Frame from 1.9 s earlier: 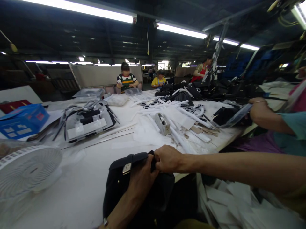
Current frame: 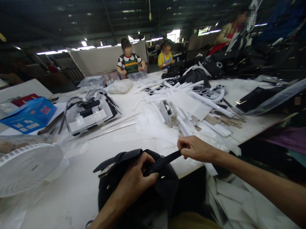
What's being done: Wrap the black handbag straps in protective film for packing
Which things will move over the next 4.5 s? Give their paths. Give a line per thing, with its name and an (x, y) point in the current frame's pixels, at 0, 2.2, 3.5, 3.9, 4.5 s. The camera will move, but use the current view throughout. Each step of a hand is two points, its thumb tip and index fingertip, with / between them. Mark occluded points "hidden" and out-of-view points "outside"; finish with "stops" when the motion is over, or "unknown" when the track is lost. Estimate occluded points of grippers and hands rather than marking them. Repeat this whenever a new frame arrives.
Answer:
black handbag with strap: (138, 190) (137, 202) hidden (137, 176) (139, 194)
right hand: (185, 153)/(183, 154) (164, 177)/(161, 175) unknown

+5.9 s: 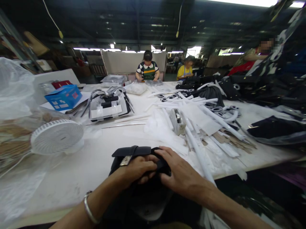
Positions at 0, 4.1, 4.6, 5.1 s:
black handbag with strap: (142, 184) (140, 146) stops
clear protective film sleeve: hidden (198, 191) (164, 195) outside
right hand: (166, 173)/(156, 150) (216, 204)/(208, 199) outside outside

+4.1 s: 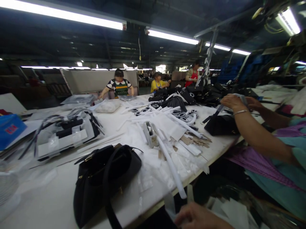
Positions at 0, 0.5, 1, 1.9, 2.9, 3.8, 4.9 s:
clear protective film sleeve: (171, 207) outside outside outside outside outside outside
right hand: (185, 214)/(180, 211) (219, 94)/(224, 110) outside outside outside outside outside

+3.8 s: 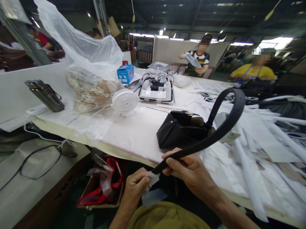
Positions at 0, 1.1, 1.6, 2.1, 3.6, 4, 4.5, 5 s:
clear protective film sleeve: (153, 190) (156, 182) (154, 177) (152, 172) (192, 148) (200, 145) (185, 153) (250, 139)
left hand: (150, 177)/(151, 183) (160, 168)/(162, 171) unknown
right hand: (167, 159)/(163, 160) (163, 159)/(161, 152) (172, 122)/(166, 120) (205, 101)/(195, 104) (194, 144)/(189, 152) (207, 133)/(199, 138) (206, 145)/(208, 162) (179, 170)/(177, 147)

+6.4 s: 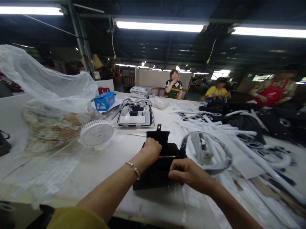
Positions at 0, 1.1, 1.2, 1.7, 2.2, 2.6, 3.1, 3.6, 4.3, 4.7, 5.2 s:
black handbag with strap: (158, 165) (162, 170) (161, 170) (158, 171) (158, 184) (159, 181) stops
clear protective film sleeve: (225, 159) (232, 164) (231, 162) (228, 166) (215, 159) (184, 184) (191, 160) (195, 155) (192, 152) (191, 151) (187, 150)
left hand: (156, 153)/(158, 153) (153, 162)/(157, 151) (151, 161)/(156, 149) (158, 159)/(159, 147) (162, 162)/(160, 156) (170, 174)/(173, 169) (172, 181)/(170, 179) (173, 180)/(175, 175) (180, 173)/(188, 167) (182, 177)/(184, 175) (177, 177)/(177, 170)
right hand: (170, 175)/(172, 179) (170, 160)/(170, 163) (166, 159)/(167, 162) (163, 150)/(159, 152) (149, 150)/(144, 146) (204, 126)/(194, 124) (182, 167)/(178, 164) (193, 166)/(187, 166) (228, 161)/(221, 158) (191, 169)/(188, 164) (215, 161)/(211, 160)

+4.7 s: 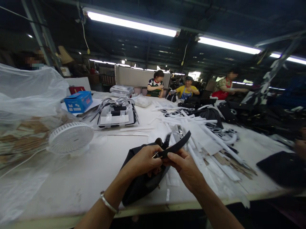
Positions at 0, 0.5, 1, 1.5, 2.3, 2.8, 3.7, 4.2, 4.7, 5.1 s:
black handbag with strap: (143, 174) (144, 173) (144, 173) (145, 172) (139, 172) (139, 173) (137, 172) (135, 174) (140, 171) (141, 172)
clear protective film sleeve: (169, 139) (166, 138) (162, 140) (161, 141) (156, 137) (153, 140) (152, 136) (160, 136) (150, 136) (131, 144)
left hand: (163, 162)/(165, 160) (159, 163)/(160, 158) (157, 161)/(158, 157) (157, 162)/(158, 159) (149, 155)/(152, 143) (147, 157)/(149, 142) (144, 157)/(146, 139) (145, 161)/(144, 156) (128, 155)/(130, 152) (125, 155)/(128, 149)
right hand: (169, 152)/(167, 150) (185, 142)/(183, 143) (195, 142)/(193, 142) (182, 148)/(180, 147) (157, 155)/(157, 152) (156, 151)/(155, 151) (154, 169)/(144, 161) (139, 150)/(136, 142) (160, 142)/(155, 118) (145, 141)/(135, 134)

